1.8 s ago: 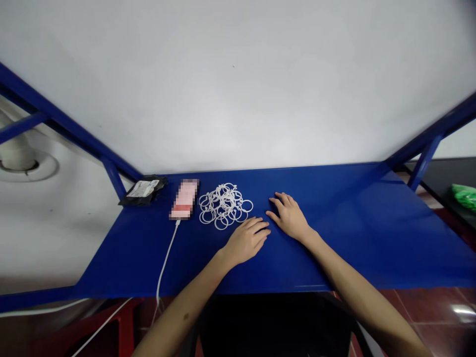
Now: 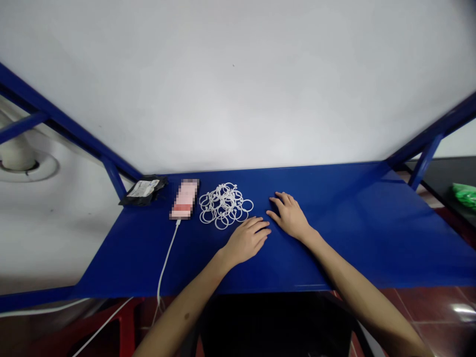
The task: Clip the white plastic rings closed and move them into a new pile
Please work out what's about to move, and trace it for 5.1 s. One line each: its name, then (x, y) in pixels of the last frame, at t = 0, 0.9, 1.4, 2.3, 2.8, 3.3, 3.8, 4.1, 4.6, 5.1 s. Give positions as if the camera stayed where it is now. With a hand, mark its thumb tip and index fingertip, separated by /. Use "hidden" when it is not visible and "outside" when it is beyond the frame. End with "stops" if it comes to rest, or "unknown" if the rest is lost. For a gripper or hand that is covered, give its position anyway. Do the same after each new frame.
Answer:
white plastic ring: (247, 206) (247, 206) (247, 206) (247, 206) (256, 206) (276, 214) (270, 212) (269, 215) (270, 218) (289, 205)
left hand: (266, 237)/(272, 231) (266, 237)/(272, 232) (266, 237)/(271, 232) (265, 236)/(271, 233) (262, 231)/(267, 231) (273, 219)/(271, 214) (263, 211)/(264, 209) (262, 213)/(263, 213) (264, 218)/(267, 221) (237, 203)/(234, 203)
right hand: (269, 210)/(271, 198) (268, 210)/(270, 198) (269, 210)/(270, 198) (256, 214)/(249, 209) (262, 209)/(261, 210) (273, 209)/(274, 212) (273, 215)/(269, 210) (272, 219)/(268, 218) (275, 223)/(267, 224) (291, 199)/(290, 199)

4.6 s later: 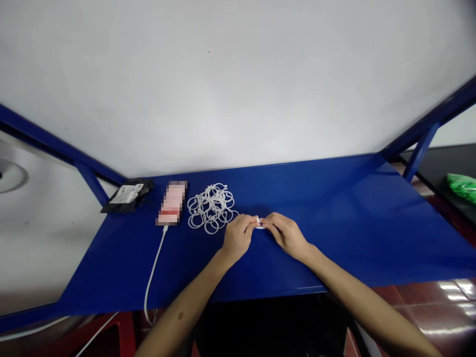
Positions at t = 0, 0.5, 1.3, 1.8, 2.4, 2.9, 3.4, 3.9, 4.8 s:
white plastic ring: (259, 223) (281, 205) (280, 201) stops
white plastic ring: (233, 216) (233, 216) (261, 216) (258, 221) (264, 215) (285, 204) (289, 207) stops
white plastic ring: hidden hidden hidden hidden hidden hidden (258, 214) (260, 222) (284, 204)
left hand: (256, 220)/(259, 223) (228, 204)/(224, 204) (262, 225)/(261, 221) (256, 219)/(259, 219) (252, 215)/(251, 209) (238, 213)/(241, 207) (254, 217)/(254, 210) (254, 218)/(259, 221) (238, 212)/(240, 205)
right hand: (266, 225)/(258, 226) (284, 198)/(283, 197) (264, 215)/(263, 215) (261, 221)/(260, 225) (268, 214)/(264, 210) (283, 199)/(285, 196) (264, 214)/(260, 212) (262, 219)/(262, 223) (285, 199)/(282, 192)

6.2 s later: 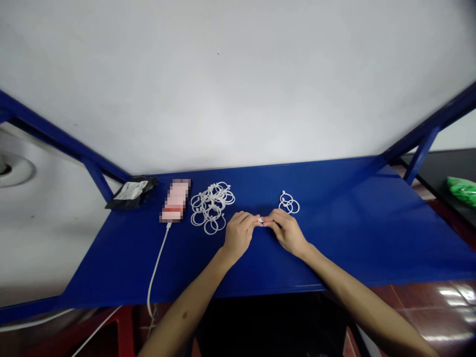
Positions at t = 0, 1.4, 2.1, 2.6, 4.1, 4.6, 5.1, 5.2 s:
white plastic ring: (260, 221) (285, 204) hidden hidden hidden hidden hidden hidden
white plastic ring: hidden (258, 214) (261, 218) (262, 220) (269, 213) (286, 203) hidden hidden
white plastic ring: hidden hidden hidden hidden hidden (233, 199) (263, 209) (263, 209)
left hand: (257, 219)/(261, 221) (264, 224)/(264, 227) (258, 217)/(261, 214) (202, 189)/(186, 184) (252, 209)/(253, 203) (235, 202)/(234, 202) (261, 219)/(263, 217) (260, 217)/(261, 217)
right hand: (266, 221)/(260, 223) (262, 220)/(260, 221) (266, 214)/(263, 212) (266, 214)/(263, 215) (272, 210)/(270, 210) (287, 193)/(285, 193) (268, 210)/(265, 203) (269, 210)/(266, 203)

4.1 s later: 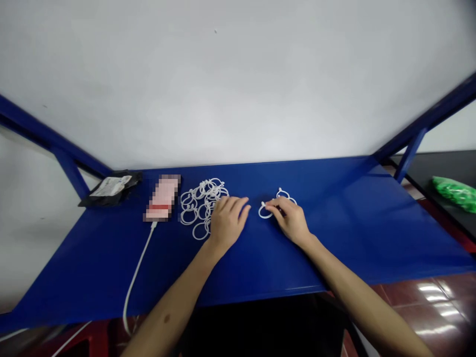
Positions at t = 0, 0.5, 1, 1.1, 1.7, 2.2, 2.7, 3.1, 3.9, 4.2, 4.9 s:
white plastic ring: (266, 210) (282, 200) hidden hidden hidden hidden hidden hidden hidden hidden hidden
white plastic ring: hidden (227, 196) (259, 205) (259, 206) (260, 222) (262, 223) (275, 201) hidden hidden hidden hidden
white plastic ring: hidden hidden hidden hidden hidden hidden hidden (237, 199) (258, 213) (256, 218) (263, 213)
left hand: (248, 206)/(249, 200) (229, 199)/(228, 200) (257, 216)/(259, 215) (257, 215)/(257, 215) (255, 212)/(254, 213) (257, 213)/(262, 218) (236, 202)/(232, 197) (240, 203)/(239, 205) (250, 209)/(249, 204) (250, 211)/(251, 210) (252, 211)/(249, 209)
right hand: (269, 207)/(267, 207) (285, 189)/(282, 190) (265, 207)/(262, 199) (266, 207)/(263, 200) (262, 214)/(259, 215) (265, 216)/(263, 220) (275, 198)/(271, 196) (267, 202)/(264, 198) (261, 208)/(259, 206) (258, 215)/(259, 217) (262, 208)/(259, 208)

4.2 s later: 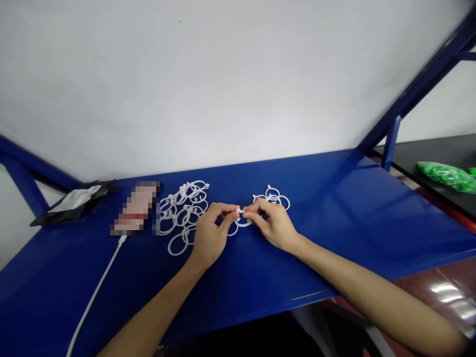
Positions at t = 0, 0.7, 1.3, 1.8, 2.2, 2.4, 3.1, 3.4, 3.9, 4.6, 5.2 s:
white plastic ring: (231, 227) (231, 227) (242, 231) (258, 287) (258, 287) (259, 264) (242, 212) (248, 225) (249, 231) (258, 199) hidden
left hand: (236, 211)/(237, 210) (239, 212)/(235, 209) (241, 213)/(244, 217) (242, 217)/(245, 219) (263, 271)/(267, 262) (256, 247)/(254, 254) (244, 218)/(242, 222) (242, 212)/(239, 217) (245, 219)/(242, 213) (207, 212)/(206, 210) (223, 207)/(224, 207)
right hand: (244, 212)/(246, 216) (249, 206)/(246, 207) (246, 210)/(242, 206) (245, 218)/(240, 217) (248, 211)/(242, 208) (250, 209)/(244, 207) (246, 207)/(246, 210) (243, 217)/(240, 219) (247, 226)/(239, 224) (262, 194)/(257, 189) (245, 215)/(241, 212)

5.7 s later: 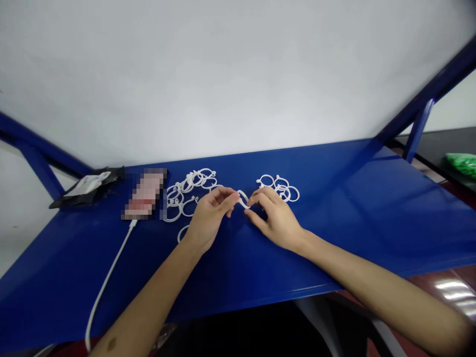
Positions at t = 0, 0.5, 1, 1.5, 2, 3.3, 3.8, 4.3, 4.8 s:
white plastic ring: (242, 199) (252, 210) (254, 220) (267, 187) hidden hidden hidden hidden hidden
white plastic ring: (217, 190) (217, 190) (217, 190) (217, 190) (249, 202) (252, 220) (271, 190) (252, 218) (252, 218)
white plastic ring: hidden hidden hidden hidden hidden hidden hidden (221, 200) (249, 199)
left hand: (240, 194)/(236, 196) (246, 200)/(242, 201) (245, 207)/(250, 209) (219, 195)/(218, 195) (254, 212)/(253, 213) (250, 208)/(248, 208) (208, 196)/(210, 197) (220, 194)/(217, 195) (248, 201)/(243, 205)
right hand: (248, 210)/(248, 207) (254, 202)/(250, 201) (254, 215)/(252, 218) (270, 184)/(267, 182) (255, 198)/(252, 194) (255, 213)/(251, 218) (271, 183)/(271, 180) (260, 194)/(257, 190) (253, 203)/(250, 200)

